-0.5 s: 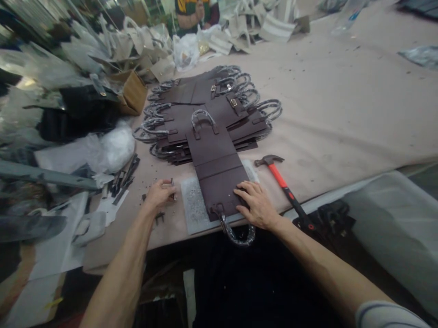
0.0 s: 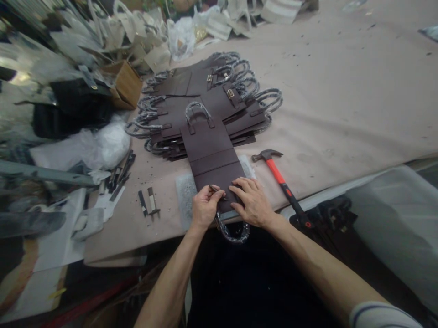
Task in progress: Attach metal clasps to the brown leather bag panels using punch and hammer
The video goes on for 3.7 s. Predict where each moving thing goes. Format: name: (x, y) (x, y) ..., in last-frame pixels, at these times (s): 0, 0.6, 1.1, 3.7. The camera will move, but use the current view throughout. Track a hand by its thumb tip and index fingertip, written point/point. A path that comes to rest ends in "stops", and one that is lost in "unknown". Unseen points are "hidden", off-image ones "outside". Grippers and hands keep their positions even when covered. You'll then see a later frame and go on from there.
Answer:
red and black claw hammer: (283, 185) (283, 185) (283, 185) (289, 178)
thin metal hole punch: (216, 190) (218, 193) (223, 198) (193, 175)
left hand: (221, 190)/(219, 190) (221, 195)/(223, 195) (224, 198)/(228, 197) (189, 179)/(200, 181)
right hand: (232, 204)/(229, 188) (232, 204)/(229, 188) (279, 190)/(280, 185) (232, 205)/(226, 192)

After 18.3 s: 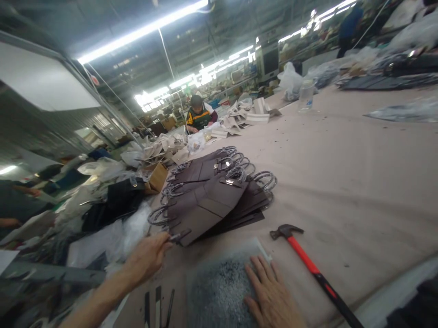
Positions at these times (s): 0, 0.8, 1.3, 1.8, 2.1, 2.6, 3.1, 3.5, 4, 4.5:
brown leather bag panel with metal clasp: (209, 206) outside (206, 254) (219, 248) (210, 252) (215, 249) stops
two-pronged metal punch: (158, 307) (158, 307) (158, 307) (158, 307) (158, 307) (158, 307) (156, 309) outside outside outside
left hand: (167, 244)/(168, 250) outside (180, 254)/(175, 250) (212, 280)/(204, 261) (161, 307)/(164, 300) (159, 320)/outside (163, 320)/(162, 309) (193, 327)/(190, 323) outside/(192, 324) (196, 327)/(196, 322)
right hand: (250, 295)/(244, 267) (274, 281)/(275, 269) outside outside outside (234, 325)/(225, 304) (221, 316)/(217, 309) stops

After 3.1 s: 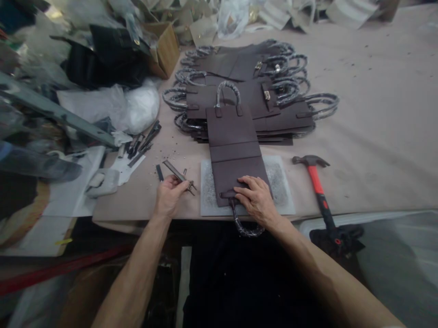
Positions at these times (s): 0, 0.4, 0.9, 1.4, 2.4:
two-pronged metal punch: (178, 175) (202, 191) (202, 195) (206, 193) (217, 190)
left hand: (190, 182)/(185, 177) (217, 193)/(214, 190) (216, 194)/(214, 191) (219, 194)/(218, 191) (225, 194)/(226, 192)
right hand: (238, 194)/(233, 190) (236, 193)/(233, 190) (237, 193)/(234, 189) (237, 193)/(234, 189) (290, 186)/(289, 177)

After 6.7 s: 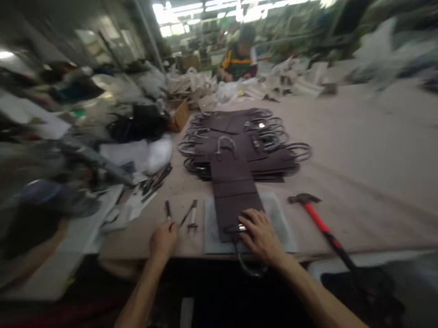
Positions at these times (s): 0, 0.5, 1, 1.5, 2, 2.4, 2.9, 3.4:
long dark metal tool: hidden hidden hidden hidden hidden (164, 168) (189, 154) (245, 167)

